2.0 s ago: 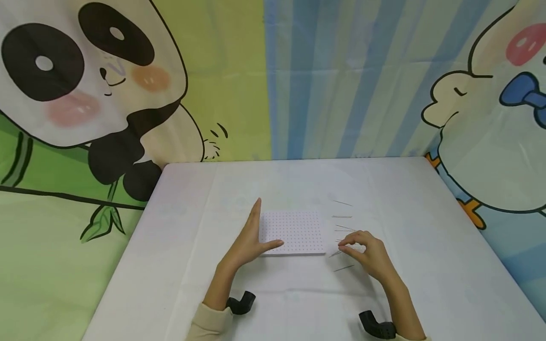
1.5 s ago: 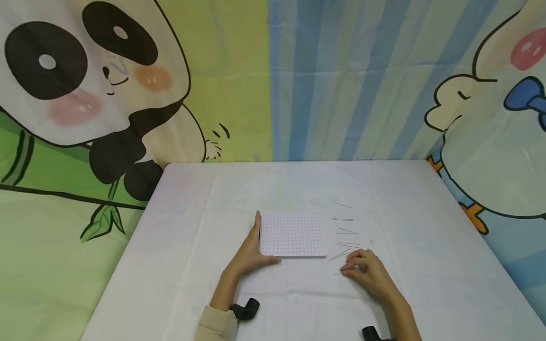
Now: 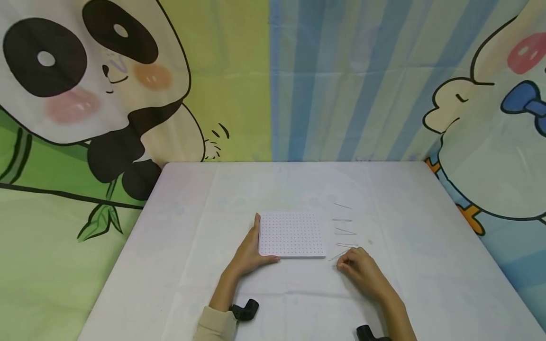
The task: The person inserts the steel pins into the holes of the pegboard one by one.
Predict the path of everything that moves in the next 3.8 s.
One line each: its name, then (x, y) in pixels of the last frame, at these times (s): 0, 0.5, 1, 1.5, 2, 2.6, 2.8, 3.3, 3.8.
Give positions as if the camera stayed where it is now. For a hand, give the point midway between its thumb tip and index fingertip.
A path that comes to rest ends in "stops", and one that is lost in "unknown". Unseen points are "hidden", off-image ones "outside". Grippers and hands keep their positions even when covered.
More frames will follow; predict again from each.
thin steel pin: (337, 265) (298, 219) (287, 213) stops
right hand: (336, 265) (299, 213) (287, 210) (285, 212) (284, 213) (315, 227) (333, 243) (338, 260) (334, 261)

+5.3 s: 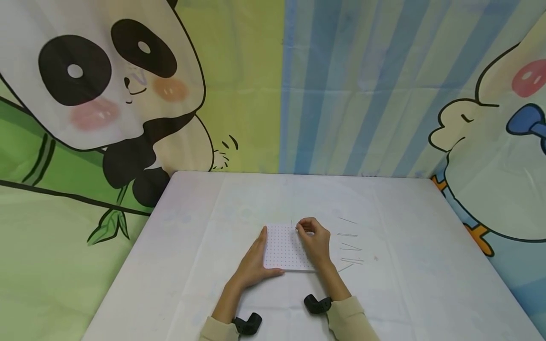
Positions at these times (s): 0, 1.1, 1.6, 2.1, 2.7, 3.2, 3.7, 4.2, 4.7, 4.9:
thin steel pin: (346, 268) (346, 268) (346, 268) (344, 270) (342, 271) (343, 272) (345, 264) (321, 237) (296, 232) (293, 233)
right hand: (298, 226) (291, 228) (290, 230) (323, 246) (343, 274) (343, 275) (344, 267) (320, 235) (295, 229) (293, 230)

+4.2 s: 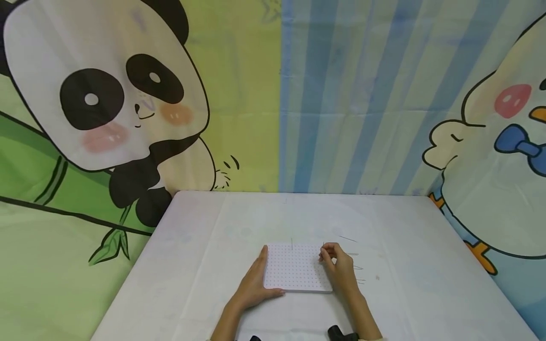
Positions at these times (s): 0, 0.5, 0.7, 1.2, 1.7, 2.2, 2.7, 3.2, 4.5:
thin steel pin: (322, 253) (297, 248) (294, 249) stops
thin steel pin: (353, 281) (353, 281) (353, 281) (353, 281) (353, 281) (353, 281) (351, 280) (350, 279) (326, 258)
right hand: (321, 251) (296, 245) (294, 246) (291, 249) (290, 251) (292, 257) (338, 271) (350, 281) (324, 256)

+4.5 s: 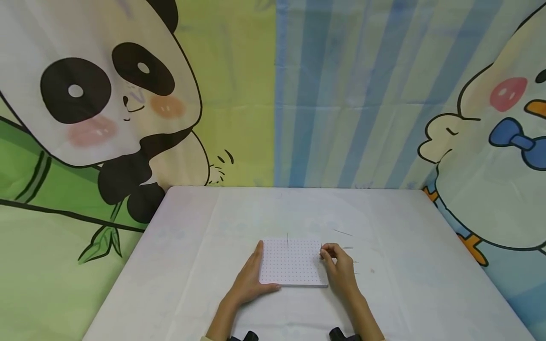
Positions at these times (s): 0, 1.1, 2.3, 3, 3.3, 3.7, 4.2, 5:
thin steel pin: (322, 253) (288, 245) stops
thin steel pin: (349, 273) (349, 273) (349, 273) (349, 273) (349, 273) (344, 272) (342, 263) (292, 250)
right hand: (320, 252) (287, 246) (291, 252) (347, 268) (346, 274) (345, 275) (341, 267) (292, 248)

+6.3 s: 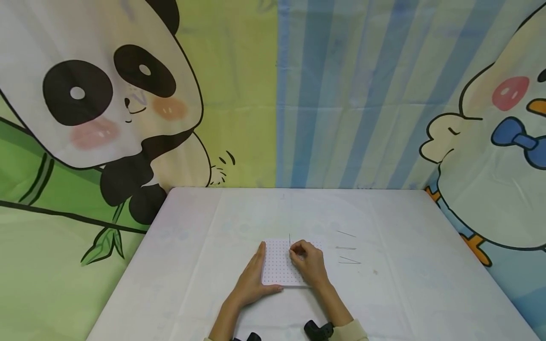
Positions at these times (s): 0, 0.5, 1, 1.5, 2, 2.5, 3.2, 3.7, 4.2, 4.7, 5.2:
thin steel pin: (350, 263) (350, 263) (346, 263) (344, 262) (344, 262) (344, 262) (308, 256) (293, 252) stops
right hand: (289, 252) (292, 255) (333, 254) (345, 264) (345, 265) (344, 264) (308, 254) (292, 251) (290, 254) stops

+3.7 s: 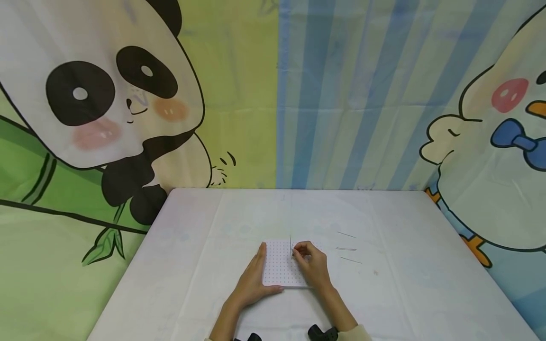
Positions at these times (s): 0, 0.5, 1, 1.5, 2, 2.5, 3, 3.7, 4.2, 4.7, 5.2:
thin steel pin: (351, 260) (351, 260) (351, 260) (351, 260) (349, 259) (348, 258) (346, 258) (346, 258) (329, 251) (295, 257) (292, 258)
right hand: (293, 251) (291, 255) (290, 255) (291, 257) (327, 253) (347, 257) (346, 260) (346, 260) (327, 250) (296, 257) (291, 258)

